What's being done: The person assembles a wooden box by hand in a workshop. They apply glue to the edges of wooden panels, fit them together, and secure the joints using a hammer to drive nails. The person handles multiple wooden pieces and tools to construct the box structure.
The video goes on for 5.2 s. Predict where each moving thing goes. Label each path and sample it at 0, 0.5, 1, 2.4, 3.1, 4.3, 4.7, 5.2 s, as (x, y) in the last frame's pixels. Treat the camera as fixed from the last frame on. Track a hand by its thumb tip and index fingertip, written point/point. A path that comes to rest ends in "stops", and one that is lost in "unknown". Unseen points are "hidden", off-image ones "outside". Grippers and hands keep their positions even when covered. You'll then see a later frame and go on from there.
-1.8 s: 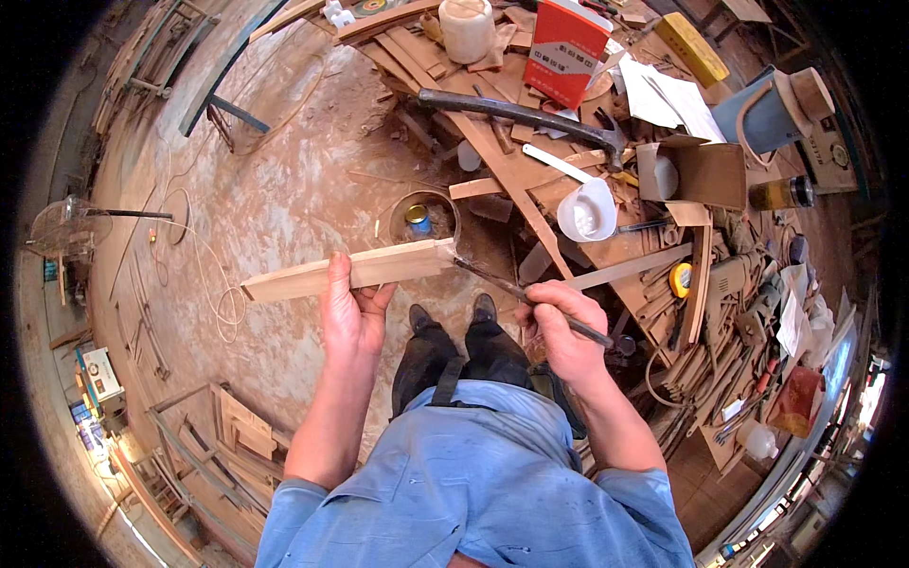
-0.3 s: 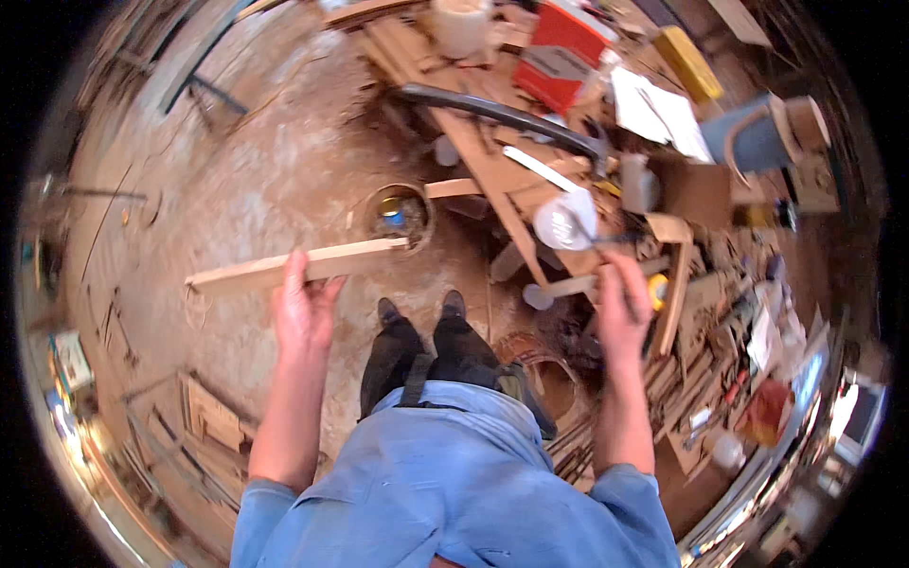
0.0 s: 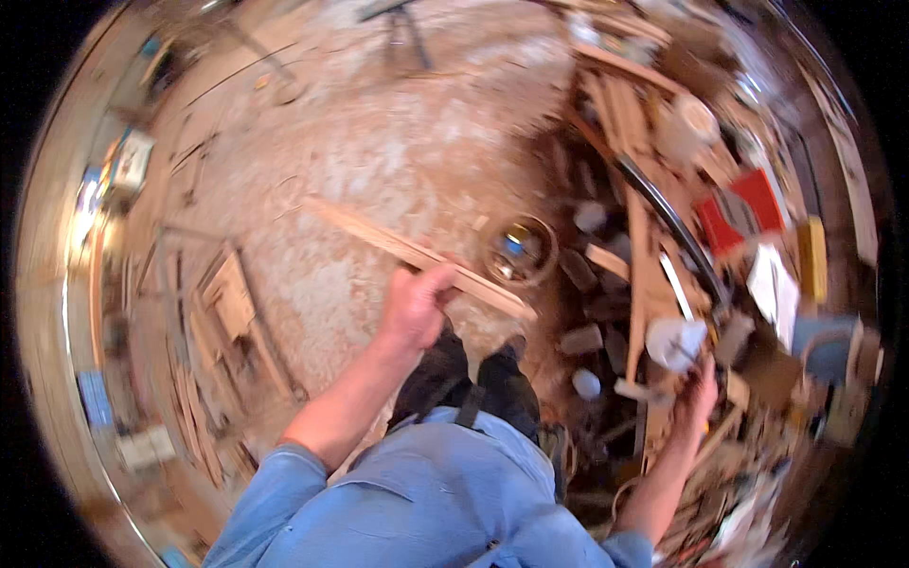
short pale wooden rail: (422, 257) (288, 299) (251, 413) (218, 443) stops
left hand: (448, 269)/(441, 247) (335, 343)/(334, 316) (276, 427)/(268, 412) (225, 431)/(217, 428) (430, 470)/(430, 462) (300, 432)/(296, 433) (297, 429)/(293, 429) (331, 465)/(332, 458)
right hand: (711, 356)/(698, 355) (594, 337)/(588, 346) (317, 382)/(321, 377) (223, 369)/(228, 364) (253, 478)/(257, 476) (429, 560)/(429, 551) outside/(440, 564) outside

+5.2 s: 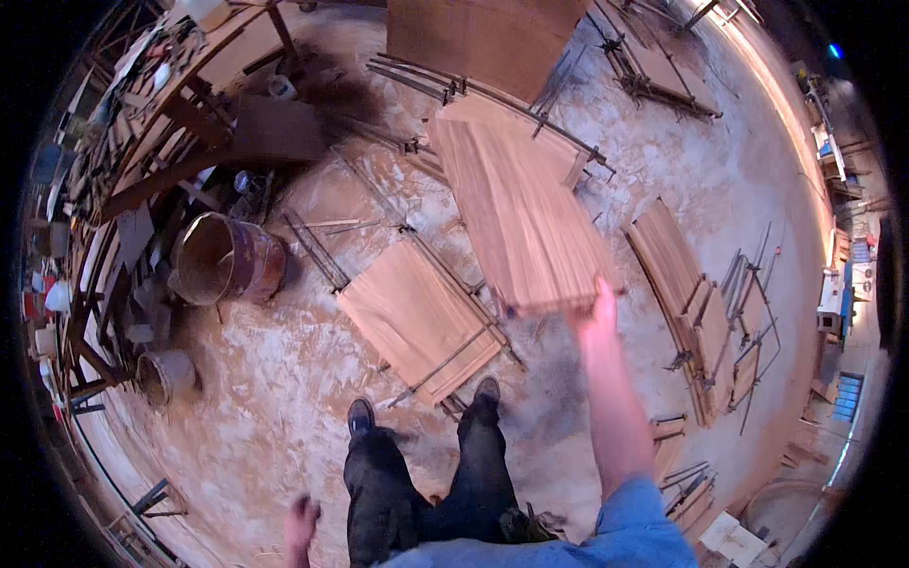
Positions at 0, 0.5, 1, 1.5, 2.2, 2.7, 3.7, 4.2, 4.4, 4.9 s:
wide brown wooden panel: (523, 213) (351, 539) outside outside outside outside outside outside (266, 492) (213, 428)
left hand: (314, 503)/(314, 501) (304, 499)/(347, 484) outside outside (230, 553)/(253, 560) (244, 541)/(265, 554) (181, 490)/(202, 486) (186, 527)/(185, 522) (180, 481)/(179, 473) (151, 441)/(152, 432)
right hand: (598, 272)/(583, 268) (549, 547)/(534, 513) outside outside outside outside outside outside outside outside

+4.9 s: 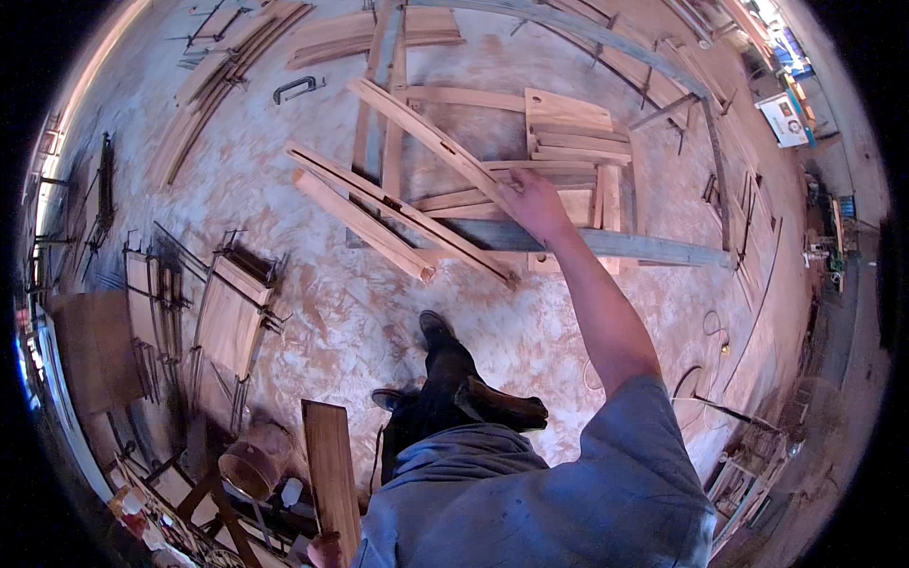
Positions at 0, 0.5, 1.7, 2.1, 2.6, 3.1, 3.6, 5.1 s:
wide brown wooden panel: (330, 476) (349, 472) (349, 473) (325, 461) (246, 414) (278, 463) (275, 475) (337, 520)
left hand: (326, 536)/(327, 533) (355, 537)/(349, 540) (363, 534)/(354, 545) (341, 528)/(335, 537) (274, 515)/(272, 508) (295, 537)/(295, 530) (318, 541)/(315, 532) (365, 557)/(359, 556)
right hand: (501, 185)/(510, 177) (476, 175)/(479, 177) (477, 179)/(477, 183) (478, 174)/(478, 178) (489, 175)/(487, 171) (484, 156)/(488, 147) (471, 103)/(469, 101) (372, 382)/(376, 374)

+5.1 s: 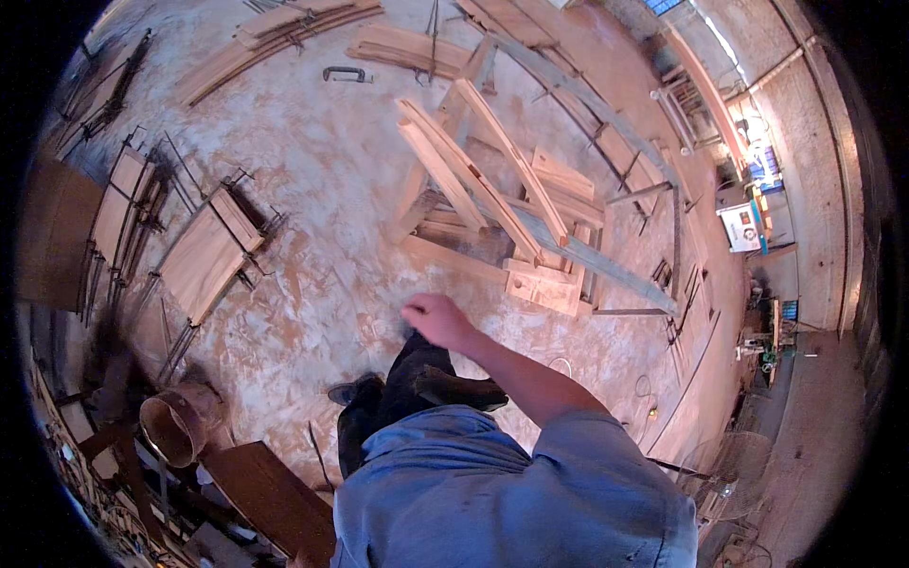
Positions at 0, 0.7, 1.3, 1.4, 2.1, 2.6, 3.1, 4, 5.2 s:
wide brown wooden panel: (273, 500) (329, 479) (351, 472) (353, 474) (353, 480) (358, 476) (370, 458) (377, 471) (367, 464)
long grooved wooden rail: (476, 177) (466, 178) (462, 178) (462, 178) (465, 177) (485, 172) (504, 163) (511, 166) (473, 170)
left hand: (302, 548)/(293, 548) (357, 537)/(353, 540) (378, 527)/(369, 531) (381, 528)/(371, 531) (380, 532)/(374, 533) (385, 531)/(378, 532) (398, 511)/(396, 516) (408, 516)/(403, 523) (395, 519)/(395, 524)
right hand: (405, 314)/(406, 310) (520, 248)/(522, 241) (520, 254)/(518, 245) (521, 253)/(519, 246) (522, 257)/(525, 246) (533, 249)/(535, 244) (540, 226)/(546, 233) (536, 214)/(543, 226) (524, 253)/(530, 242)

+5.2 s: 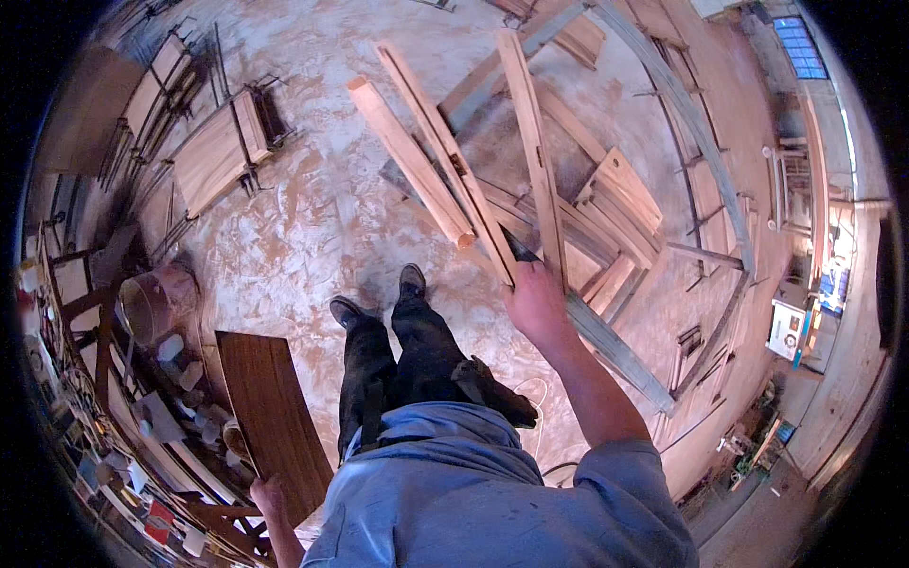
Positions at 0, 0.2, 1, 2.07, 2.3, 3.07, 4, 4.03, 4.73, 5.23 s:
wide brown wooden panel: (274, 416) (266, 413) (87, 320) hidden hidden hidden hidden hidden hidden hidden
long grooved wooden rail: (457, 163) (431, 144) (431, 144) hidden hidden hidden hidden hidden hidden hidden
left hand: (275, 476)/(275, 479) (268, 473)/(266, 471) (134, 392)/(134, 383) unknown
right hand: (505, 290)/(521, 278) (507, 285)/(525, 263) (300, 196)/(305, 184) (106, 59)/(109, 51) outside unknown

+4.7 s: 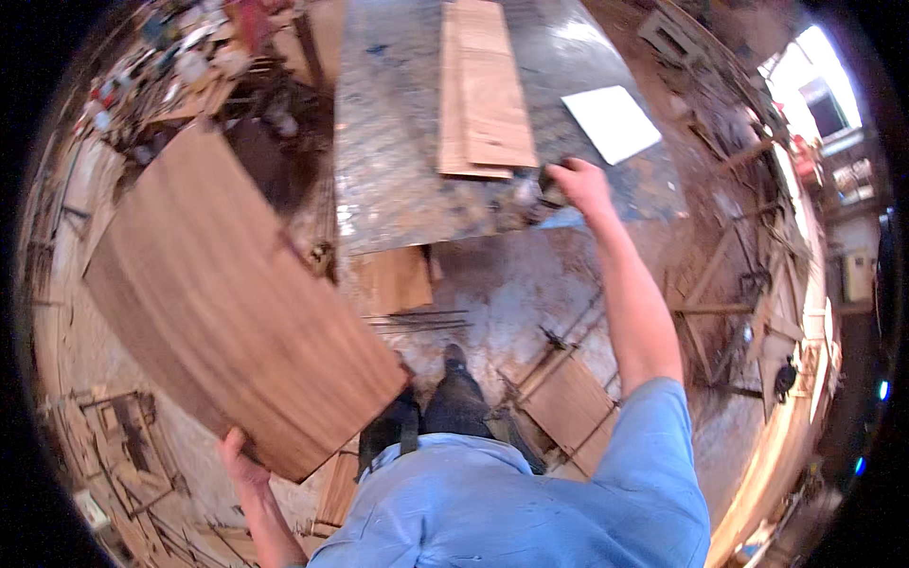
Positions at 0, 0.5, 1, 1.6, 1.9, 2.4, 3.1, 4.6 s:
wide brown wooden panel: (239, 305) (269, 312) (272, 307) (302, 269) (315, 265) (317, 275) (313, 273) (299, 275)
brown-handled brush with bluish bristles: (550, 180) (544, 165) (572, 184) (606, 142) (532, 89) (497, 78) (509, 131) (494, 220)
left hand: (239, 431)/(233, 406) (268, 444)/(257, 416) (271, 443)/(263, 418) (285, 431)/(274, 392) (295, 432)/(279, 384) (301, 435)/(288, 391) (299, 436)/(288, 393) (287, 433)/(276, 398)
right hand: (553, 167)/(561, 171) (536, 156)/(545, 157) (569, 176)/(573, 173) (642, 146)/(631, 139) (585, 82)/(563, 79) (545, 62)/(527, 68) (543, 108)/(530, 118) (516, 200)/(505, 204)

